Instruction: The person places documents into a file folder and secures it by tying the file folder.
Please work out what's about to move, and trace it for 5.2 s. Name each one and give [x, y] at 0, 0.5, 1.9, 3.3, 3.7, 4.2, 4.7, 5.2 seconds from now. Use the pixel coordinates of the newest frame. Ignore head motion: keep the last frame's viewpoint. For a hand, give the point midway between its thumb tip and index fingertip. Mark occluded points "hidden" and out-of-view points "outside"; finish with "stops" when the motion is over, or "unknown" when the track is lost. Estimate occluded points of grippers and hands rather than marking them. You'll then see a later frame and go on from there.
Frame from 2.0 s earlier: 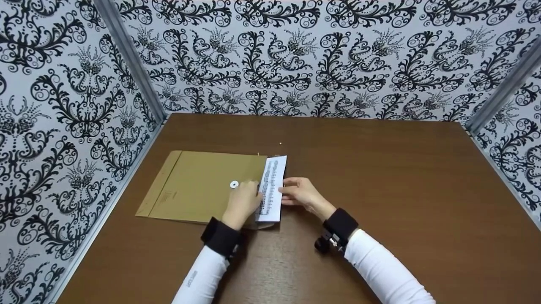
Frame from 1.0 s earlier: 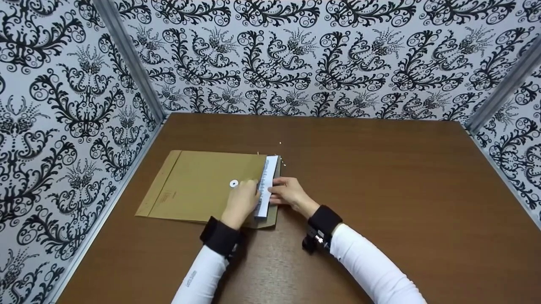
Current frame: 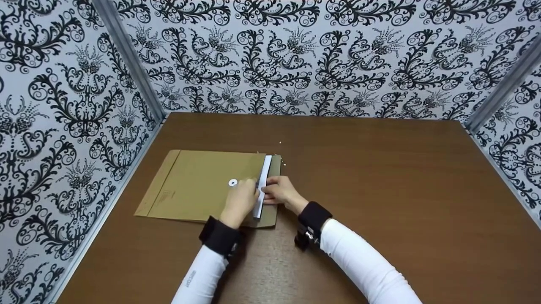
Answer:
left hand: [257, 191] [257, 192] [255, 188] [257, 190] [258, 194] [259, 198] [256, 200] [248, 201]
right hand: [263, 190] [260, 190] [255, 189] [264, 190] [268, 190] [276, 196] [268, 205] [259, 213]

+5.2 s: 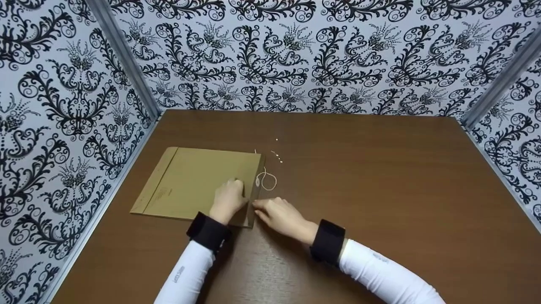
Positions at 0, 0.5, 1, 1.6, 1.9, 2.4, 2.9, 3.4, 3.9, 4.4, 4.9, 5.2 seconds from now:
brown string-tie file envelope: [201, 184] [201, 185] [201, 185] [200, 185] [200, 186] [200, 185] [204, 187] [217, 192] [238, 204] [267, 214] [293, 216] [303, 216]
left hand: [245, 199] [236, 193] [235, 185] [250, 173] [252, 171] [252, 168] [254, 167] [259, 166] [267, 167] [276, 171] [281, 176] [283, 180]
right hand: [255, 211] [251, 215] [255, 222] [255, 224] [255, 223] [254, 223] [259, 220] [276, 214] [301, 203] [318, 189] [321, 178] [321, 177]

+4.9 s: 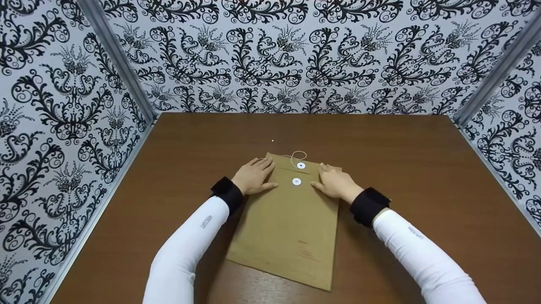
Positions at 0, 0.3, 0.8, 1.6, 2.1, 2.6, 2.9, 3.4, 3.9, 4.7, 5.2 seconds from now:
brown string-tie file envelope: [290, 216] [300, 216] [308, 215] stops
left hand: [277, 177] [280, 180] [282, 186] [284, 182] [296, 170] [296, 169] [295, 169] [292, 170] [294, 171] [289, 183] [284, 195]

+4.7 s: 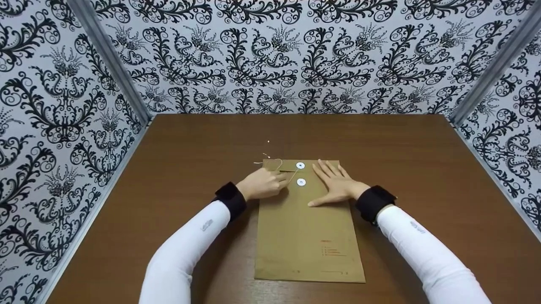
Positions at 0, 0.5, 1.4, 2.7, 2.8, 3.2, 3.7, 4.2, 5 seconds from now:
left hand: [285, 185] [280, 197] [286, 228] [325, 243] [324, 243] [325, 250] [297, 204] [290, 186] [295, 186]

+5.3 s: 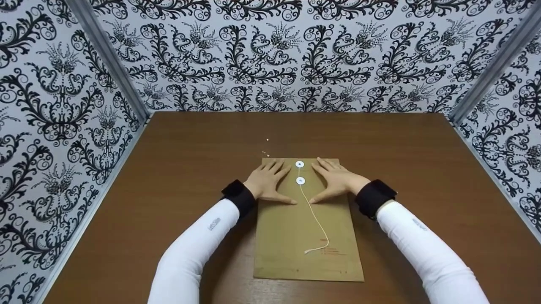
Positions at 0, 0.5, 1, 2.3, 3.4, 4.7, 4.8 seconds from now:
right hand: [313, 184] [319, 194] [314, 214] [317, 203] [333, 175] [318, 158] [316, 158]

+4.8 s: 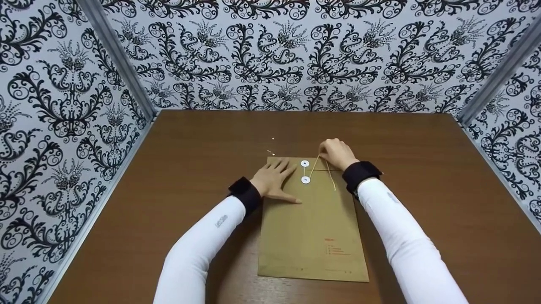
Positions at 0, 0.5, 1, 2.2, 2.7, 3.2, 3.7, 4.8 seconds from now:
right hand: [322, 157] [315, 154] [308, 153] [310, 153] [319, 168] [323, 176] stops

